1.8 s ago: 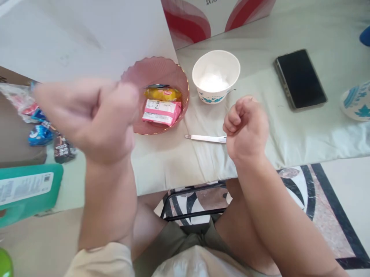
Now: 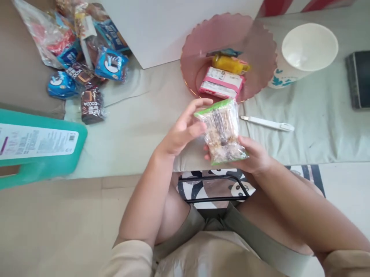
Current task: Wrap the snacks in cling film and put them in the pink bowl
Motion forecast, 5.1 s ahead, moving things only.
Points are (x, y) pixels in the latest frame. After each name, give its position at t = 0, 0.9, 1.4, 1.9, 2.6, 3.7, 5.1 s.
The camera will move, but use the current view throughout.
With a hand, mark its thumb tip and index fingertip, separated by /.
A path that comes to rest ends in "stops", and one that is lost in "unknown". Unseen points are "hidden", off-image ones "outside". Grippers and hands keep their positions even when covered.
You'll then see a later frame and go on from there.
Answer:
green-edged cracker packet: (222, 132) (200, 123) (201, 123) (188, 115) hidden (209, 126) (220, 127)
clear cling film sheet: (222, 134) (205, 125) (203, 126) (192, 117) hidden (206, 124) (220, 129)
white utility knife: (267, 123) (245, 132) (220, 137) (226, 146) (265, 120) (281, 123) (281, 123)
left hand: (210, 123)/(212, 106) (201, 124)/(184, 110) (199, 125)/(182, 112) (182, 107)/(166, 105) unknown
right hand: (233, 136)/(209, 140) (238, 135)/(233, 141) (212, 136)/(220, 153) (218, 148)/(227, 163) (261, 124)/(253, 117) (244, 125)/(235, 129) (261, 141)/(254, 146)

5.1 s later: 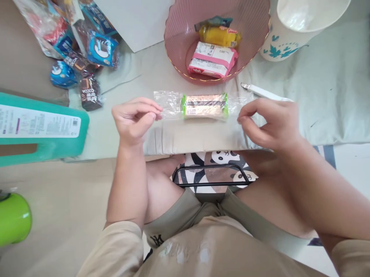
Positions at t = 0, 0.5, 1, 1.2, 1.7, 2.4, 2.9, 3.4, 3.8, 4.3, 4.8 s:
green-edged cracker packet: (205, 105) (205, 110) (205, 110) (205, 110) (203, 112) (226, 103) (215, 28) (208, 67) (209, 65) (205, 61) (207, 60)
clear cling film sheet: (199, 105) (200, 126) (198, 118) (200, 114) (196, 109) (197, 109) (199, 111) (199, 113) (200, 113) (200, 115) (197, 112)
left hand: (157, 110)/(159, 117) (177, 138)/(175, 139) (167, 99)/(162, 99) (155, 84)/(159, 95) (162, 82)/(162, 98) (157, 81)/(156, 98) (159, 87)/(158, 100) (162, 85)/(161, 99) (162, 86)/(162, 98) (163, 86)/(162, 99) (160, 78)/(163, 95)
right hand: (245, 117)/(238, 123) (232, 133)/(230, 134) (237, 119)/(234, 102) (231, 116)/(224, 104) (208, 121)/(202, 103) (225, 120)/(228, 92) (221, 65)/(218, 23) (209, 70)/(218, 52) (210, 72)/(218, 53) (206, 64)/(218, 56) (235, 86)/(243, 78)

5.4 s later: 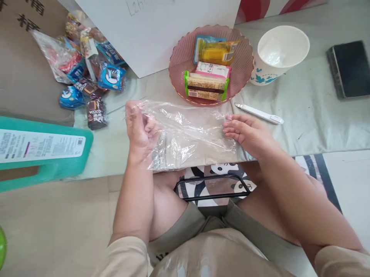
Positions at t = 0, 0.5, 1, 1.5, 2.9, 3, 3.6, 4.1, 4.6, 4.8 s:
clear cling film sheet: (188, 135) (203, 135) (204, 136) (204, 137) (208, 141) (207, 140) (207, 140) (207, 138) stops
left hand: (134, 99)/(143, 115) (156, 103)/(156, 113) (169, 113)/(166, 114) (166, 103)/(166, 113) (175, 106)/(171, 116) (172, 103)/(169, 114) (164, 98)/(165, 110) (166, 101)/(164, 111) (155, 92)/(157, 108) (153, 92)/(155, 107)
right hand: (226, 123)/(226, 120) (262, 96)/(260, 104) (262, 99)/(257, 107) (251, 113)/(251, 112) (266, 95)/(259, 109) (264, 97)/(258, 109) (265, 97)/(252, 111) (255, 102)/(252, 115) (253, 104)/(251, 116) (259, 101)/(253, 113)

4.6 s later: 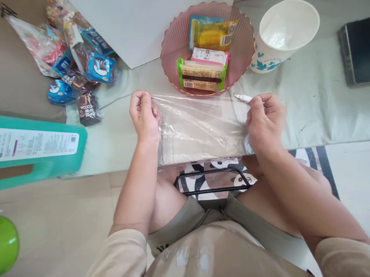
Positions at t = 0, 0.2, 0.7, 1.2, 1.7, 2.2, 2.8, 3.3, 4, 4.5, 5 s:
clear cling film sheet: (202, 131) (203, 130) (193, 126) (195, 125) (198, 129) (195, 128) (196, 125) (195, 127) (190, 130) (191, 127) (189, 132)
left hand: (145, 83)/(149, 101) (143, 83)/(146, 99) (108, 90)/(121, 98) (118, 89)/(124, 97) (120, 87)/(128, 97) (122, 86)/(128, 98) (121, 88)/(127, 98) (119, 88)/(124, 98) (119, 90)/(120, 98) (117, 93)/(119, 98) (117, 95)/(120, 101)
right hand: (253, 93)/(250, 107) (259, 89)/(253, 104) (225, 121)/(237, 115) (234, 111)/(246, 111) (251, 95)/(253, 104) (244, 102)/(242, 101) (243, 105)/(242, 110) (248, 107)/(250, 113) (243, 116)/(249, 122) (237, 117)/(242, 125) (238, 120)/(243, 124)

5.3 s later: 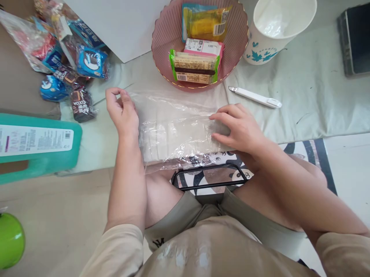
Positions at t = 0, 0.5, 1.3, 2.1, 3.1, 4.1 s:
clear cling film sheet: (179, 129) (179, 132) (169, 123) (169, 124) (168, 124) (182, 127)
left hand: (123, 90)/(120, 94) (155, 110)/(157, 104) (206, 128)/(212, 108) (208, 130)/(211, 106) stops
right hand: (215, 131)/(210, 120) (214, 134)/(210, 111) (220, 113)/(209, 115) (221, 120)/(216, 123) (223, 125)/(217, 126) (224, 129)/(222, 134)

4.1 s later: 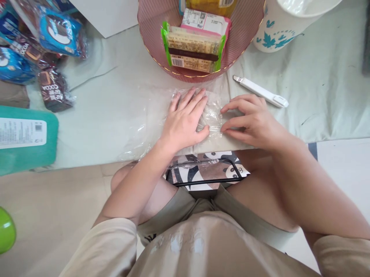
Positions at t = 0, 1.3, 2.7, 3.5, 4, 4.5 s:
clear cling film sheet: (176, 123) (183, 125) (186, 120) (183, 121) stops
left hand: (205, 126)/(210, 98) (204, 126)/(210, 97) (207, 116)/(204, 92) (208, 115)/(205, 92) (208, 116)/(206, 93) (210, 124)/(211, 94)
right hand: (223, 127)/(221, 133) (230, 138)/(229, 140) (214, 136)/(223, 140) (218, 145)/(230, 128) (228, 137)/(235, 123) (215, 146)/(216, 129)

